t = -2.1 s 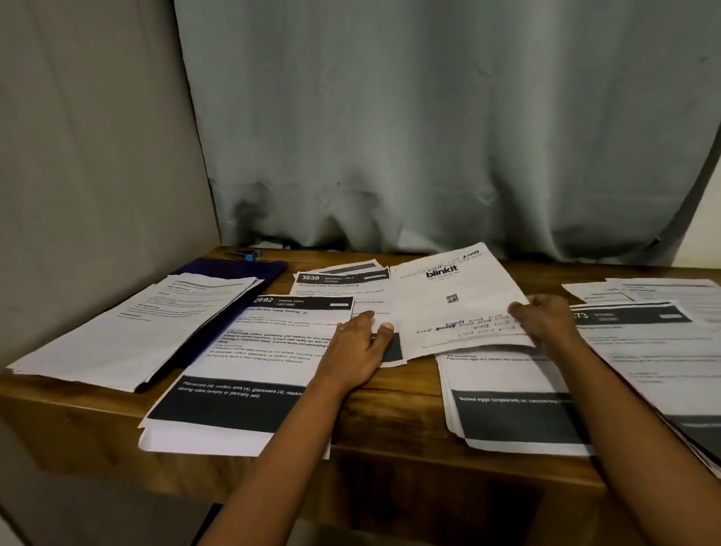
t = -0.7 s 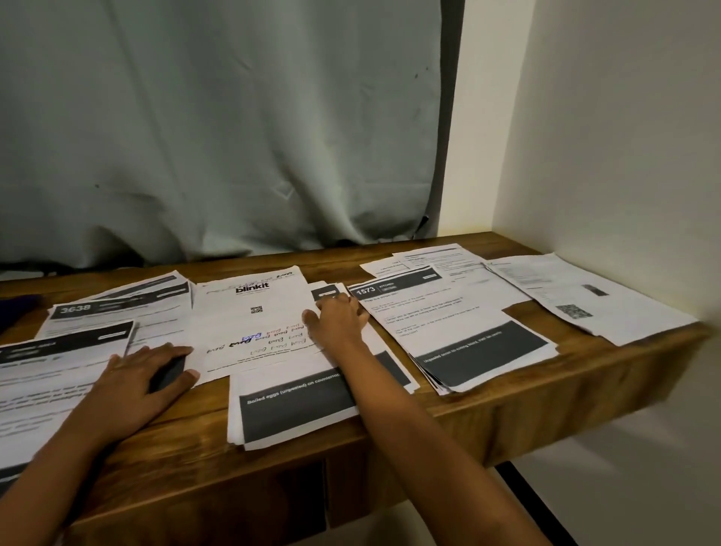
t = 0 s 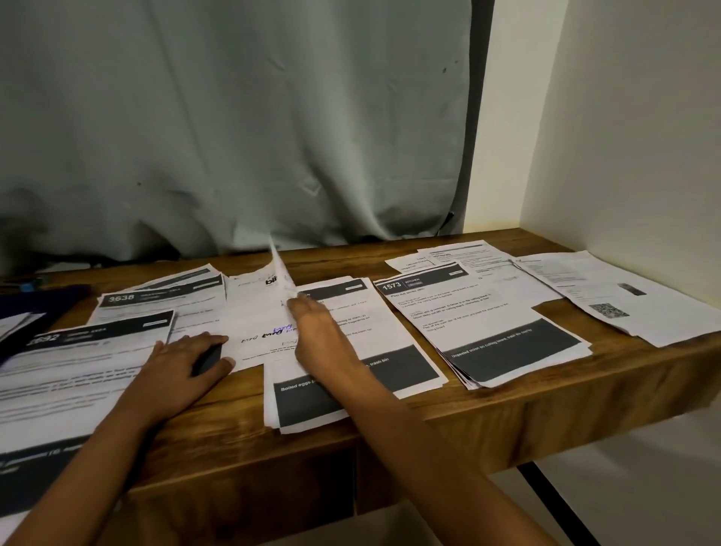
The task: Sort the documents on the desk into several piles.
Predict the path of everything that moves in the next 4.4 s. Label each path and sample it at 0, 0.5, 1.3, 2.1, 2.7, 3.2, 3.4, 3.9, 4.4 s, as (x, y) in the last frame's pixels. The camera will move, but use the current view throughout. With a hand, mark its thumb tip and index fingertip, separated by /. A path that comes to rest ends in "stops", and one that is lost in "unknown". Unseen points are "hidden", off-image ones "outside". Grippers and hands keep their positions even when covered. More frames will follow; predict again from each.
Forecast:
blinkit sheet with QR code: (259, 312) (266, 315) (251, 282) (115, 288) (133, 305) (260, 266) (337, 262) (506, 269) (567, 288)
left hand: (231, 360)/(229, 334) (230, 359)/(229, 335) (229, 352)/(218, 333) outside outside (192, 294)/(172, 295) (276, 280)/(264, 277) (424, 287)/(409, 260) (484, 295)/(470, 271)
right hand: (298, 332)/(289, 296) (305, 328)/(317, 296) (309, 317)/(328, 290) (214, 323)/(226, 290) (225, 325)/(238, 301) (327, 306)/(332, 282) (392, 308)/(398, 282) (552, 313)/(564, 297) (616, 322)/(624, 298)

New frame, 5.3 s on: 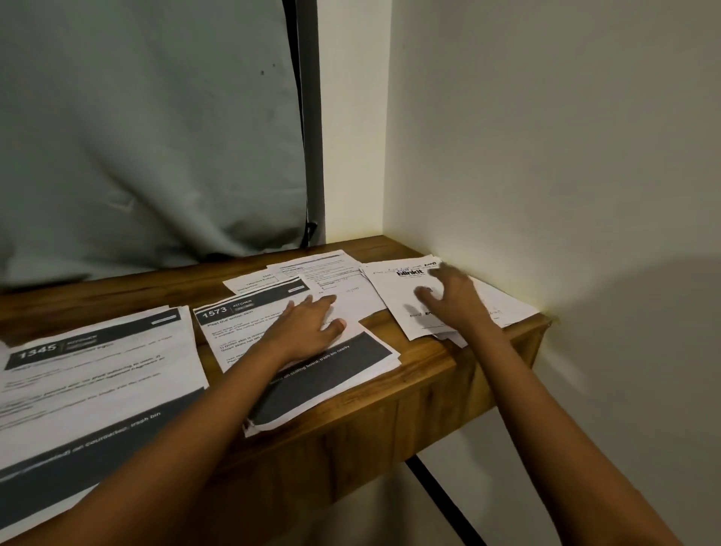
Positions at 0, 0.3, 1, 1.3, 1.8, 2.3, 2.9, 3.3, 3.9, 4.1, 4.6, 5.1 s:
blinkit sheet with QR code: (419, 294) (440, 293) stops
printed form with handwritten note: (336, 280) (336, 280) (336, 280) (336, 280) (339, 278) (328, 246) (277, 317) (278, 321) (279, 322) (278, 310) (114, 347) (75, 405)
left hand: (345, 319)/(335, 291) (341, 336)/(331, 310) (305, 347)/(289, 316) (304, 347)/(289, 316) (306, 348)/(289, 316) (278, 295)/(275, 299) (248, 316)/(228, 295) (251, 326)/(231, 294) (246, 327)/(239, 302) (245, 314)/(239, 292) (36, 342)/(47, 308) (41, 406)/(52, 392)
right hand: (419, 290)/(431, 272) (400, 315)/(403, 296) (350, 316)/(350, 296) (349, 315)/(349, 296) (358, 284)/(363, 291) (349, 246)/(348, 246) (296, 315)/(318, 299) (307, 329)/(338, 308) (330, 326)/(347, 303) (347, 306)/(347, 297) (220, 329)/(222, 303) (160, 388)/(184, 380)

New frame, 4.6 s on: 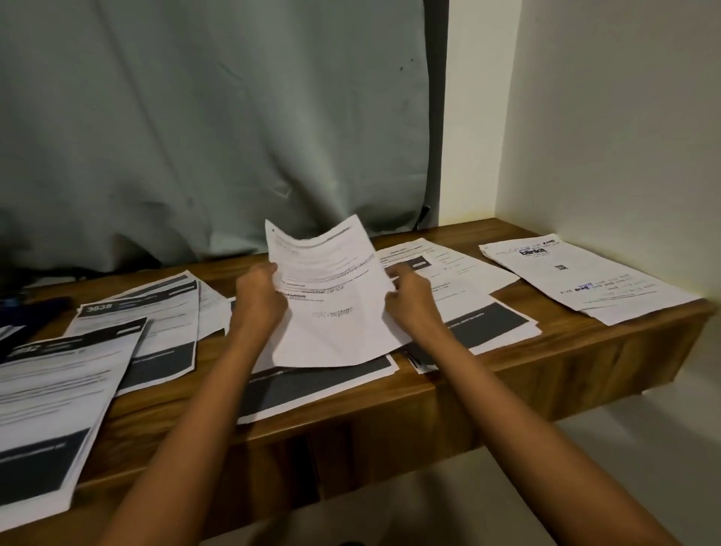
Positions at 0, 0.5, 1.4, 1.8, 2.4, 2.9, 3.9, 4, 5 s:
printed form with handwritten note: (327, 295) (302, 334) (297, 335) stops
plain text sheet with Task ID heading: (451, 263) (451, 263) (433, 251) (437, 250) (452, 230) (481, 154) (91, 312) (69, 335) (62, 316)
left hand: (274, 289)/(275, 266) (273, 335)/(274, 327) (406, 319)/(395, 294) (407, 320)/(395, 294) (410, 320)/(396, 293) (400, 295)/(389, 282) (64, 394)/(48, 361) (39, 413)/(26, 380) outside
right hand: (389, 290)/(387, 269) (344, 332)/(354, 330) (472, 269)/(504, 262) (470, 272)/(504, 260) (500, 241)/(502, 233) (534, 192)/(542, 189) (223, 315)/(231, 301) (202, 333)/(209, 315) (175, 325)/(182, 325)

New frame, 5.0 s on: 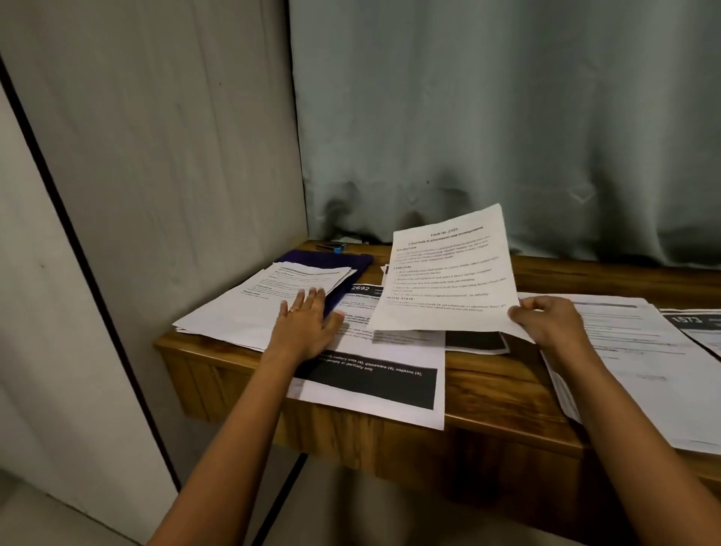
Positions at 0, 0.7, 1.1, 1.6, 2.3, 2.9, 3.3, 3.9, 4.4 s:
plain text sheet with Task ID heading: (448, 274) (495, 257) (455, 277) (392, 342) (321, 360) stops
sheet numbered 3638: (473, 338) (473, 338) (473, 338) (473, 338) (472, 290) (512, 243) (417, 333) (399, 340) (377, 287)
Mirror Cleaning sheet: (474, 293) (474, 293) (474, 293) (474, 293) (474, 293) (474, 293) (474, 293) (474, 293) (452, 293)
left hand: (341, 310)/(321, 286) (337, 311)/(326, 293) (329, 304)/(321, 288) (397, 314)/(393, 297) (412, 355)/(402, 325) (378, 294)/(357, 272) (385, 288)/(370, 262) (418, 343)/(411, 319) (424, 350)/(409, 319)
right hand: (508, 307)/(510, 309) (552, 297)/(555, 299) (516, 303)/(519, 302) (435, 345)/(436, 339) (495, 305)/(499, 306) (543, 272)/(543, 266) (433, 356)/(446, 339) (452, 322)/(464, 330) (481, 296)/(501, 291)

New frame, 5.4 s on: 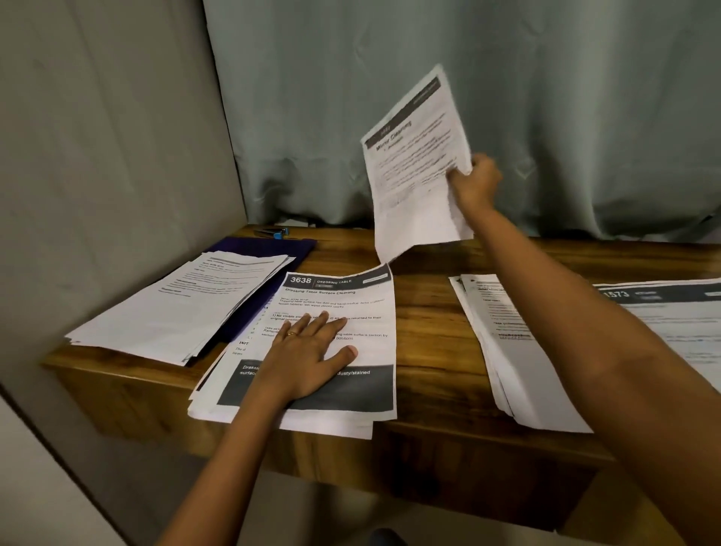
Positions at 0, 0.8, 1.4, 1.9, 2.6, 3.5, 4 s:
Mirror Cleaning sheet: (417, 171) (322, 373) (317, 359) (324, 368) (300, 353) (387, 277) (517, 308)
left hand: (353, 350)/(346, 313) (272, 320)/(262, 313) (296, 352)/(262, 321) (304, 350)/(266, 323) (256, 310)/(244, 296) (263, 329)/(251, 295) (268, 339)/(261, 302)
right hand: (452, 168)/(459, 161) (387, 338)/(398, 318) (377, 340)/(398, 320) (389, 346)/(398, 322) (401, 313)/(402, 302) (477, 282)/(484, 275) (583, 316)/(591, 304)

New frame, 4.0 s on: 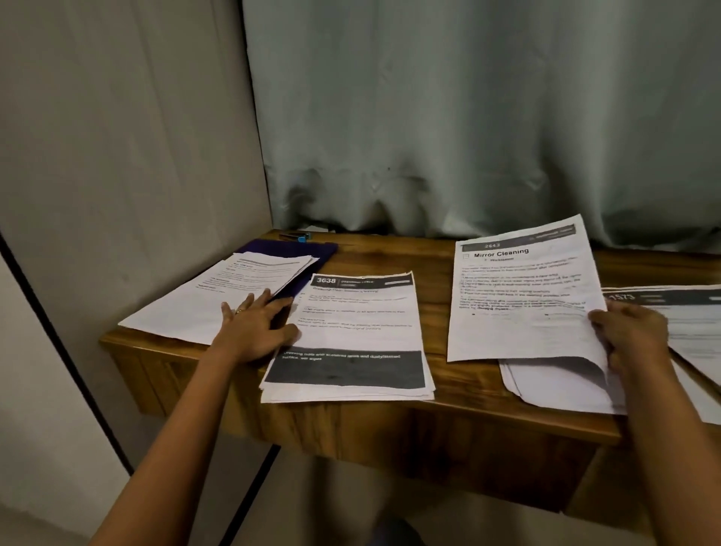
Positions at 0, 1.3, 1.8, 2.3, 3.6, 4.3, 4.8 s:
Mirror Cleaning sheet: (524, 295) (588, 387) (591, 389) outside outside outside outside
paper stack numbered 1573: (687, 321) (687, 321) (687, 321) (687, 321) (687, 321) (687, 321) (694, 347)
left hand: (299, 326)/(291, 295) (538, 355)/(525, 325) (541, 358)/(523, 327) (702, 317)/(642, 270) outside outside outside
right hand: (587, 311)/(595, 301) (644, 369)/(645, 366) (646, 369)/(644, 367) outside outside outside outside

